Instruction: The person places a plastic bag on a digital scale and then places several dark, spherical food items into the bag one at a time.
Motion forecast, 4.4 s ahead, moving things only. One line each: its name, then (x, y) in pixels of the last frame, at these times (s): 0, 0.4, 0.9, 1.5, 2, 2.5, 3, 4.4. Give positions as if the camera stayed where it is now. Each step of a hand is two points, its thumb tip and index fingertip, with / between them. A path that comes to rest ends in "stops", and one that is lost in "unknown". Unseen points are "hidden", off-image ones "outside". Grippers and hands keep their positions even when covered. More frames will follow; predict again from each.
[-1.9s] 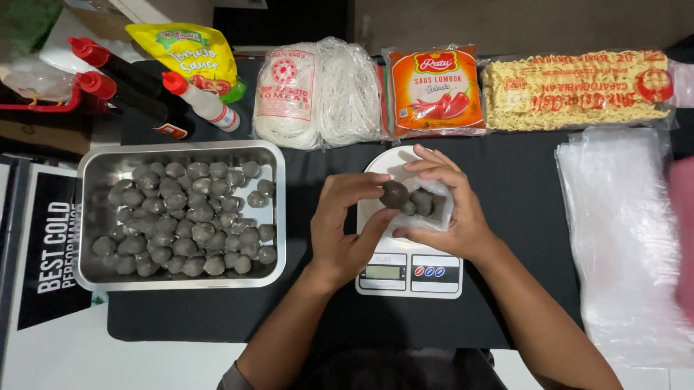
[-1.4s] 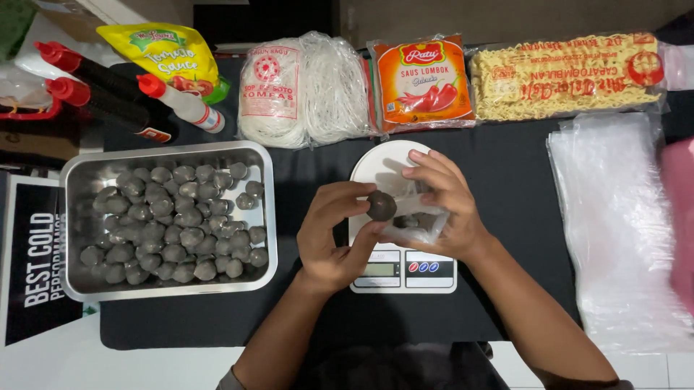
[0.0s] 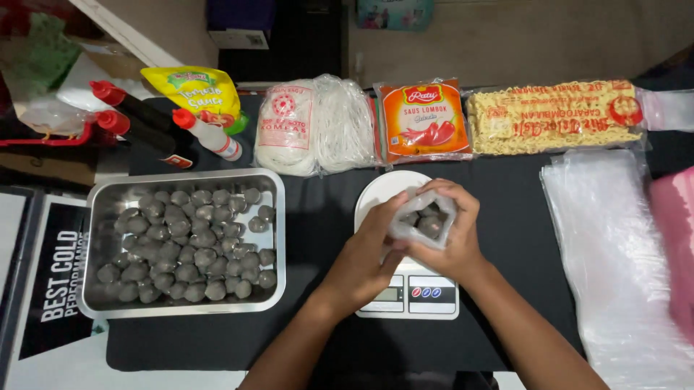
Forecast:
small clear plastic bag: (421, 219) (417, 225) (414, 226) (408, 215) (402, 223) (412, 223) (395, 219) (412, 238)
left hand: (405, 246)/(407, 191) (405, 250)/(404, 190) (401, 246)/(381, 183) (401, 245)/(376, 181) (400, 247)/(380, 210) (409, 248)/(397, 200) (374, 226)/(364, 208) (361, 217)/(368, 189)
right hand: (392, 245)/(442, 194) (388, 251)/(438, 199) (395, 264)/(439, 197) (419, 242)/(441, 178) (412, 252)/(430, 190) (428, 258)/(433, 198) (388, 275)/(416, 176) (391, 271)/(427, 219)

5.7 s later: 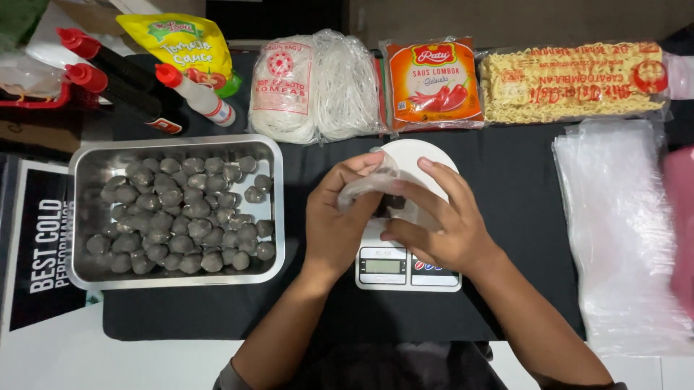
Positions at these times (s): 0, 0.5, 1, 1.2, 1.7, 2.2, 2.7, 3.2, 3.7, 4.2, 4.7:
small clear plastic bag: (385, 197) (401, 218) (399, 224) (401, 222) (401, 215) (429, 212) (424, 207) (442, 201) (434, 197) (438, 179) (435, 192)
left hand: (381, 184)/(373, 188) (353, 209)/(377, 186) (365, 179)/(409, 177) (363, 177)/(413, 180) (366, 173)/(417, 181) (370, 164)/(406, 144) (409, 191)/(427, 159) (454, 212)/(431, 179) (456, 220)/(442, 191) (450, 220)/(444, 187) (442, 245)/(426, 153)
right hand: (379, 239)/(384, 227) (411, 257)/(412, 254) (422, 224)/(437, 190) (430, 197)/(428, 191) (414, 220)/(418, 163) (476, 146)/(406, 133) (449, 162)/(412, 170) (454, 162)/(416, 163) (462, 159)/(417, 161) (470, 140)/(418, 143) (457, 149)/(413, 149)

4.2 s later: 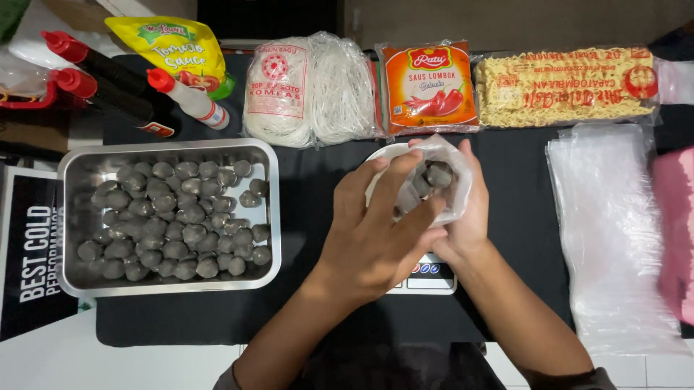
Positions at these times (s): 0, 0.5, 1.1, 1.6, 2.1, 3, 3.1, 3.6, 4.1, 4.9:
small clear plastic bag: (434, 182) (431, 194) (425, 197) (443, 190) (439, 188) (428, 202) (431, 200) (429, 197) (433, 197) (406, 200)
dark gray meatball: (258, 186) (258, 186) (258, 186) (258, 186) (255, 184) (413, 191) (419, 200) (433, 209) (438, 209) hidden
left hand: (446, 224)/(440, 192) (437, 247)/(422, 157) (435, 245)/(427, 177) (399, 204)/(400, 176) (259, 198)/(247, 178) (414, 207)/(411, 170) (424, 214)/(420, 178) (422, 210)/(418, 169) (429, 216)/(407, 166) (386, 186)/(394, 174)
right hand: (466, 142)/(414, 145) (452, 151)/(409, 150) (457, 151)/(406, 156) (476, 149)/(424, 151) (478, 148)/(427, 142) (451, 160)/(411, 150) (450, 160)/(410, 156) (451, 159)/(411, 154) (458, 158)/(420, 151) (427, 189)/(426, 181)

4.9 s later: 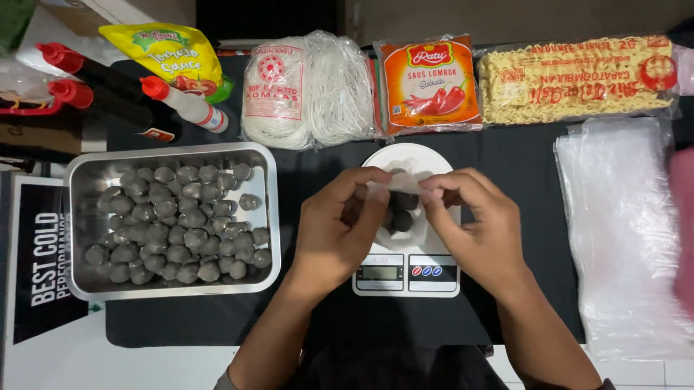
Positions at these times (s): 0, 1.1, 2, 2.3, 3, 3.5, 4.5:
small clear plastic bag: (401, 207) (413, 197) (418, 210) (420, 204) (420, 203) (418, 206) (413, 205)
left hand: (380, 193)/(388, 180) (425, 243)/(411, 217) (394, 194)/(394, 178) (391, 189)/(392, 177) (424, 232)/(415, 225) (437, 237)/(432, 233) (253, 173)/(234, 163)
right hand: (423, 194)/(422, 186) (413, 227)/(426, 164) (391, 240)/(428, 180) (396, 231)/(429, 172) (406, 247)/(431, 179) (412, 246)/(422, 183) (391, 248)/(423, 180)

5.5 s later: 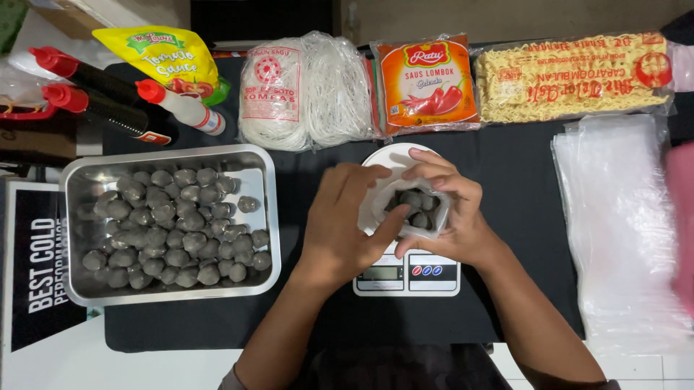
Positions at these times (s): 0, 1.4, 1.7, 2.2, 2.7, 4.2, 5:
small clear plastic bag: (410, 207) (413, 199) (411, 197) (417, 200) (417, 195) (422, 202) (407, 201)
dark gray meatball: (226, 185) (226, 185) (226, 185) (226, 185) hidden (410, 203) hidden
left hand: (400, 205)/(388, 173) (393, 216)/(398, 205) (405, 224)/(404, 224) (405, 217)/(415, 196) (295, 178)/(293, 161) (415, 217)/(420, 199) (408, 218)/(406, 209)
right hand: (393, 254)/(434, 189) (394, 232)/(412, 170) (389, 226)/(412, 166) (384, 231)/(424, 169) (390, 228)/(425, 162) (386, 232)/(423, 177) (386, 221)/(418, 182)

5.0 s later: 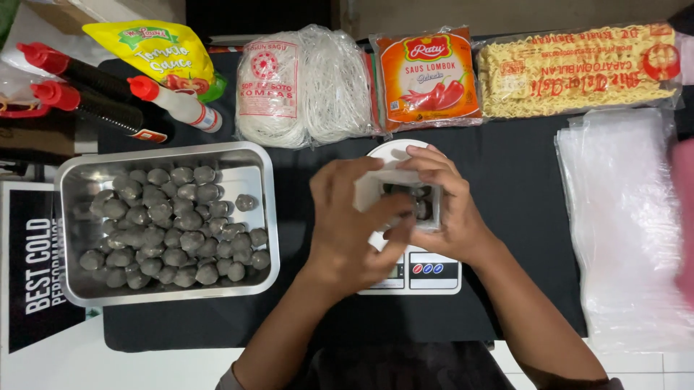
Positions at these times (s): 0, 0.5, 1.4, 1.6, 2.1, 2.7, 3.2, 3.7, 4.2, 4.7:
left hand: (409, 217)/(407, 207) (407, 206)/(408, 191) (381, 197)/(401, 177) (380, 194)/(397, 170) (390, 199)/(403, 172) (196, 184)/(179, 175) (214, 184)/(196, 184) (216, 181)/(198, 177) (220, 181)/(200, 180) (220, 180)/(202, 181)
right hand: (387, 219)/(419, 180) (383, 224)/(421, 183) (390, 227)/(415, 165) (389, 240)/(432, 150) (390, 230)/(416, 163) (388, 231)/(423, 175) (387, 234)/(419, 180) (385, 237)/(423, 195) (389, 231)/(422, 193) (391, 230)/(427, 189)

